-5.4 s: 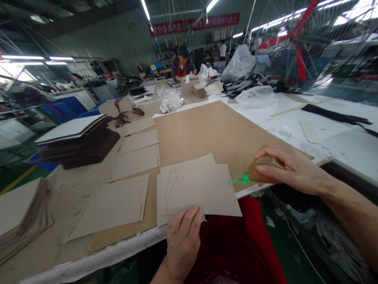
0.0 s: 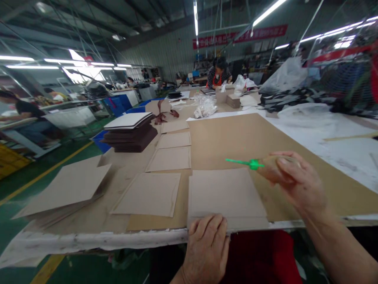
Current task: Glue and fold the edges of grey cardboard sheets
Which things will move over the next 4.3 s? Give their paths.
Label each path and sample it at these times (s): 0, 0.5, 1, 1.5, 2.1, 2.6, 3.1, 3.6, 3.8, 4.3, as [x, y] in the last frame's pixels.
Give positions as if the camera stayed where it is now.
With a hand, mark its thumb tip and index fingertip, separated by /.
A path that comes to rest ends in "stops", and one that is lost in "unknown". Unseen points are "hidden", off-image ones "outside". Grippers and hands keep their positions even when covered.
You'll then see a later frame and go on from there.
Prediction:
glue bottle with green nozzle: [273, 168] [304, 182] [309, 187] [318, 189] [316, 186] [316, 188] [260, 204] [236, 216] [234, 215] [231, 216]
grey cardboard sheet: [224, 194] [231, 189] [229, 189] [206, 141] [225, 176] [244, 211] [244, 219] stops
left hand: [227, 237]/[229, 222] [229, 212]/[224, 192] [227, 214]/[229, 201] [191, 118]/[192, 124] [218, 150]/[217, 156] [234, 197]/[234, 183] [244, 244]/[244, 227] [242, 243]/[244, 231] stops
right hand: [277, 161]/[272, 156] [311, 177]/[312, 178] [316, 179]/[313, 178] [325, 180]/[325, 181] [329, 183]/[331, 184] [322, 179]/[324, 182] [257, 202]/[252, 188] [231, 215]/[227, 210] [228, 215]/[225, 210] [226, 214]/[223, 211]

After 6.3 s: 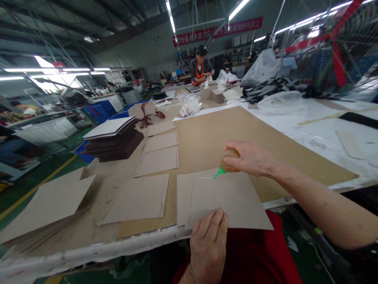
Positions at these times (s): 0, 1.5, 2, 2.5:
glue bottle with green nozzle: [230, 160] [260, 159] [293, 177] [286, 168]
left hand: [223, 230]/[227, 217] [220, 226]/[228, 216] [220, 224]/[229, 216] [217, 223]/[228, 215]
right hand: [225, 159]/[227, 157] [254, 156]/[255, 155] [283, 173]/[281, 171] [282, 165]/[280, 162]

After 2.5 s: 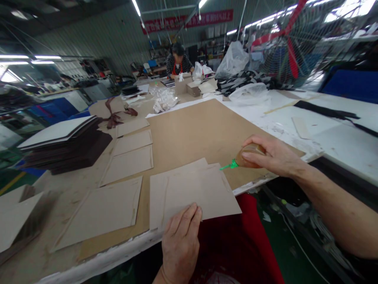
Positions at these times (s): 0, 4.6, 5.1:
grey cardboard sheet: [198, 194] [168, 112] [169, 116]
left hand: [191, 220]/[202, 209] [171, 122]/[169, 121] [171, 158]/[175, 160]

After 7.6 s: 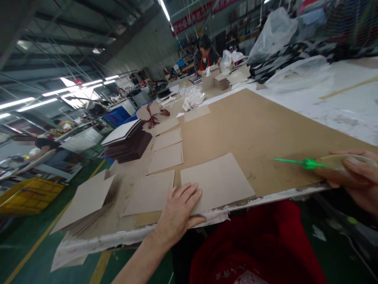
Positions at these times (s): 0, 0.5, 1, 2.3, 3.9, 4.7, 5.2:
glue bottle with green nozzle: [343, 170] hidden hidden [317, 161] [357, 163] [357, 165] [351, 165]
grey cardboard sheet: [216, 183] [216, 183] [214, 184] [213, 180] [225, 164] [221, 146] [233, 180]
stack of grey cardboard sheets: [216, 188] [216, 188] [214, 187] [215, 183] [233, 184] [196, 174] [196, 174]
left hand: [201, 216]/[202, 193] [193, 215]/[202, 192] [189, 201]/[178, 185] [191, 197]/[186, 177] [216, 187]/[216, 173] [185, 159]/[191, 154] [209, 199]/[218, 191]

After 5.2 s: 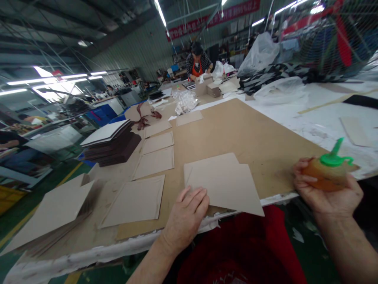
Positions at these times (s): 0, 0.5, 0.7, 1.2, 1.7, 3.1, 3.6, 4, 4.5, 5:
glue bottle with green nozzle: [325, 174] [290, 169] [266, 170] [213, 184] [209, 182] [214, 153] [224, 147] [248, 148] [258, 150] [251, 149]
left hand: [201, 207]/[209, 198] [233, 214]/[236, 198] [240, 213]/[241, 197] [238, 208]/[241, 192] [238, 208]/[240, 195] [237, 208]/[240, 193] [236, 207]/[240, 193] [236, 206]/[240, 193] [235, 205]/[240, 192] [232, 203]/[240, 192]
right hand: [337, 165]/[311, 159] [295, 157]/[289, 155] [265, 159]/[261, 155] [211, 181]/[209, 177] [205, 181]/[205, 178] [210, 151]/[212, 149] [220, 145]/[222, 146] [242, 144]/[246, 146] [253, 146]/[254, 146] [246, 147]/[247, 148]

